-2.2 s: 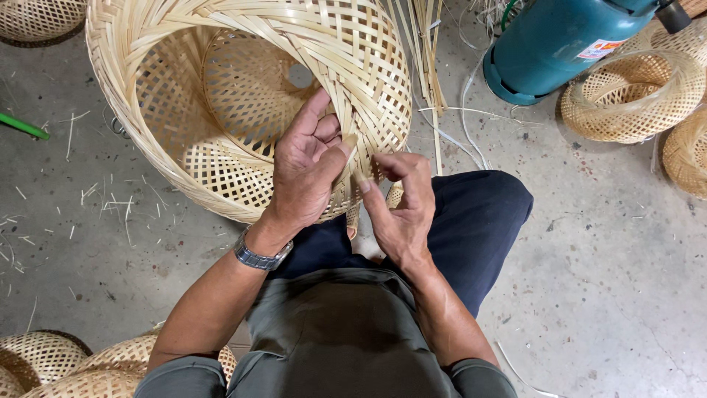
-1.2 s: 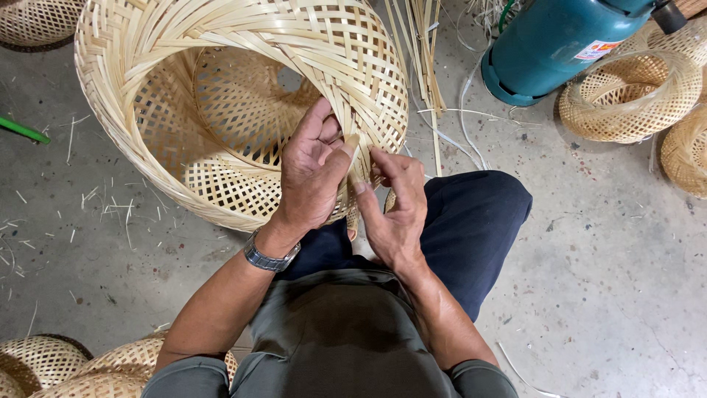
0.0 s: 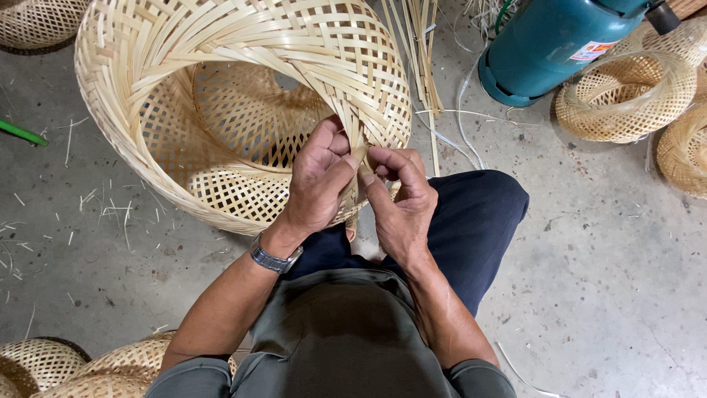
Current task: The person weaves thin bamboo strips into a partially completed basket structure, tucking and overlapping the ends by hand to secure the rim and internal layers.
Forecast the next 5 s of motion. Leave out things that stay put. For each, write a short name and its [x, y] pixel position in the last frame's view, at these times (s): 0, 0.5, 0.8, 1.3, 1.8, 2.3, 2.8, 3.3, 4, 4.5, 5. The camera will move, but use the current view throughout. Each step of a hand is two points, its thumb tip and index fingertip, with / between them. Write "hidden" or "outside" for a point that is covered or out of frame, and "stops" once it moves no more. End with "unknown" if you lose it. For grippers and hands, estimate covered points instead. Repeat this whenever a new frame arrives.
large woven bamboo basket: [243, 105] [230, 110] [230, 111] [228, 110] [232, 105] stops
left hand: [357, 155]/[364, 119] [347, 151]/[358, 137] [349, 154]/[346, 147] [357, 159]/[365, 144] [349, 152]/[355, 147] [351, 151]/[357, 135] [348, 151]/[353, 128] [346, 151]/[349, 135] [346, 153]/[355, 129] [345, 153]/[354, 125] [344, 149]/[351, 132]
right hand: [363, 176]/[369, 154] [367, 175]/[372, 153] [366, 175]/[370, 153] [369, 175]/[372, 151] [361, 177]/[365, 151] [362, 177]/[366, 149] [370, 180]/[383, 150] [364, 183]/[377, 152] [365, 182]/[372, 154] stops

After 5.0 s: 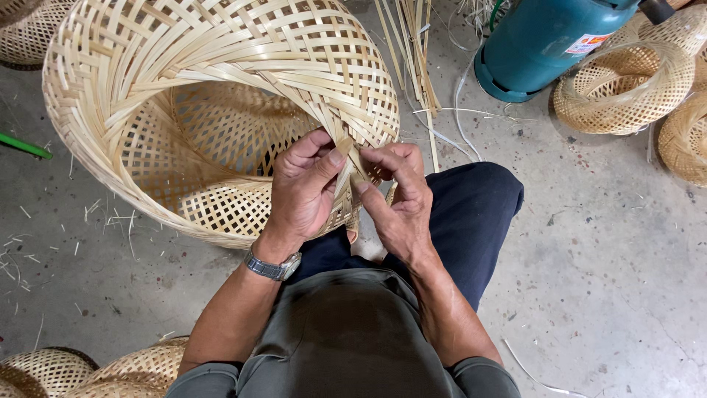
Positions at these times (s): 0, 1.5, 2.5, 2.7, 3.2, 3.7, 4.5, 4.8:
large woven bamboo basket: [221, 114] [232, 112] [238, 113] [236, 113] [234, 112] [228, 116] stops
left hand: [337, 154]/[343, 137] [348, 159]/[356, 150] [352, 171]/[354, 149] [357, 173]/[355, 148] [362, 177]/[354, 149] stops
right hand: [358, 185]/[362, 154] [379, 166]/[394, 109] [377, 165]/[397, 109] [375, 165]/[397, 112] [372, 169]/[392, 114] [380, 174]/[391, 113] [377, 165]/[391, 111] [377, 166]/[390, 111]

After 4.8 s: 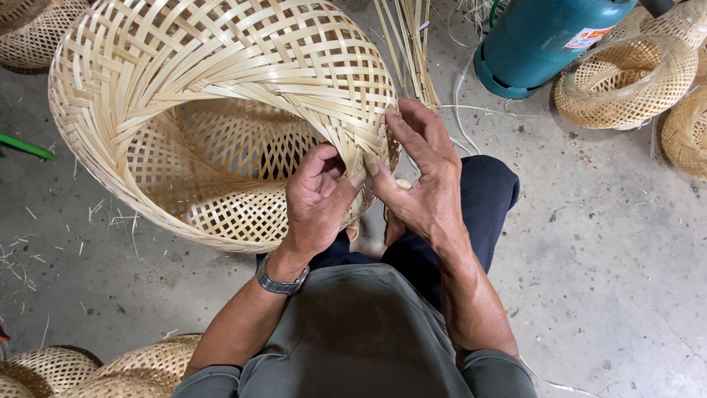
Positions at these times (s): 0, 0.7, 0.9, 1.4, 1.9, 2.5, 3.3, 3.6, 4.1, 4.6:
large woven bamboo basket: [224, 119] [223, 121] [223, 120] [223, 118] [221, 119] [218, 122] [217, 127] [210, 134] stops
left hand: [359, 178]/[353, 150] [357, 178]/[353, 150] [356, 181]/[352, 150] [347, 180]/[346, 154] [353, 179]/[344, 155] [355, 178]/[347, 158] [346, 184]/[344, 159] [345, 187]/[341, 164] [345, 180]/[342, 168] [340, 177]/[335, 165]
right hand: [376, 166]/[387, 110] [374, 169]/[386, 112] [372, 165]/[385, 114] [370, 162]/[384, 113] [368, 165]/[378, 115] [367, 169]/[381, 116] [365, 169]/[378, 118] [363, 172]/[372, 122] [363, 177]/[372, 121] [351, 186]/[362, 166]

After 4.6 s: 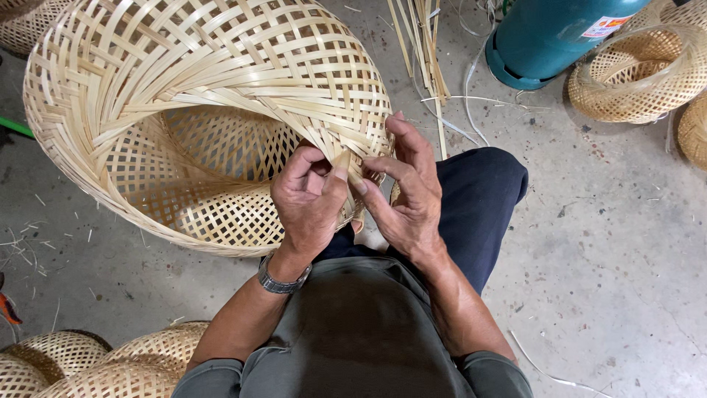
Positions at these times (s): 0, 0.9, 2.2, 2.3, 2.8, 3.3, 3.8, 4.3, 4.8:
left hand: [343, 170]/[339, 158] [335, 172]/[334, 156] [337, 152]/[341, 147] [338, 153]/[339, 145] [330, 149]/[335, 134] [328, 155]/[336, 136] [309, 176]/[327, 166] [311, 173]/[332, 156] [314, 167]/[323, 152]
right hand: [354, 179]/[366, 159] [352, 179]/[359, 167] [346, 179]/[358, 160] [345, 178]/[359, 159] [343, 183]/[349, 163] [340, 182]/[360, 148] [340, 186]/[361, 156] [355, 175]/[365, 153] [345, 181]/[355, 159]

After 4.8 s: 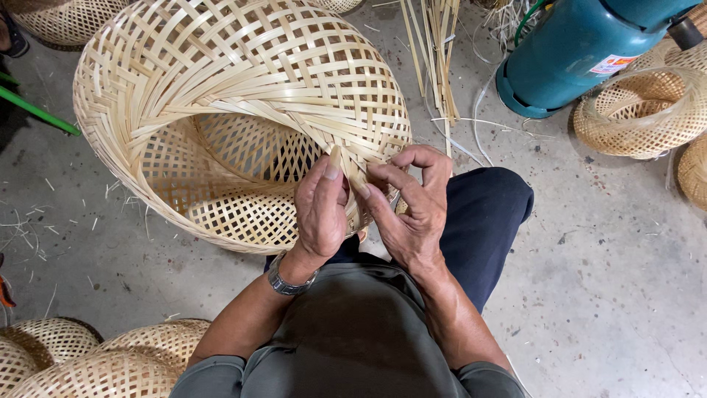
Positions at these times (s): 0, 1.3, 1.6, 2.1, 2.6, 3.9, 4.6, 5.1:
left hand: [334, 173]/[343, 159] [338, 165]/[356, 159] [354, 186]/[360, 176] [356, 177]/[358, 160] [369, 182]/[366, 162] [355, 188]/[354, 160] [340, 178]/[355, 163] [338, 168]/[355, 157]
right hand: [363, 189]/[375, 168] [363, 187]/[370, 172] [365, 189]/[372, 175] [370, 198]/[369, 179] [379, 179]/[385, 164] [372, 197]/[359, 168] [365, 193]/[372, 171] [364, 179]/[368, 169]

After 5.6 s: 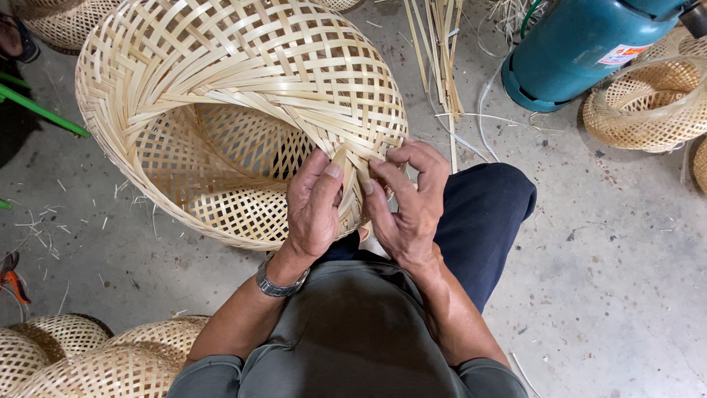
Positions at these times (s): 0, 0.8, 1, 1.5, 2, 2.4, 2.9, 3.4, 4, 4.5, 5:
large woven bamboo basket: [241, 117] [260, 119] [268, 117] [270, 123] [270, 125] [268, 127] [270, 126] [271, 128] [268, 132] [275, 129] [275, 132]
left hand: [334, 168]/[344, 179] [355, 143]/[357, 125] [364, 161]/[364, 130] [360, 170]/[369, 130] [355, 164]/[366, 131] [363, 177]/[363, 140] [376, 187]/[371, 152] [367, 204]/[382, 166] [360, 203]/[383, 184] [363, 203]/[383, 174] [369, 202]/[382, 172]
right hand: [367, 179]/[377, 164] [361, 208]/[421, 141] [369, 199]/[420, 143] [374, 205]/[425, 148] [369, 210]/[420, 151] [361, 210]/[379, 177] [390, 217]/[403, 183] [382, 226]/[392, 189] [380, 215]/[389, 198] [378, 218]/[387, 202] [380, 221]/[387, 199]

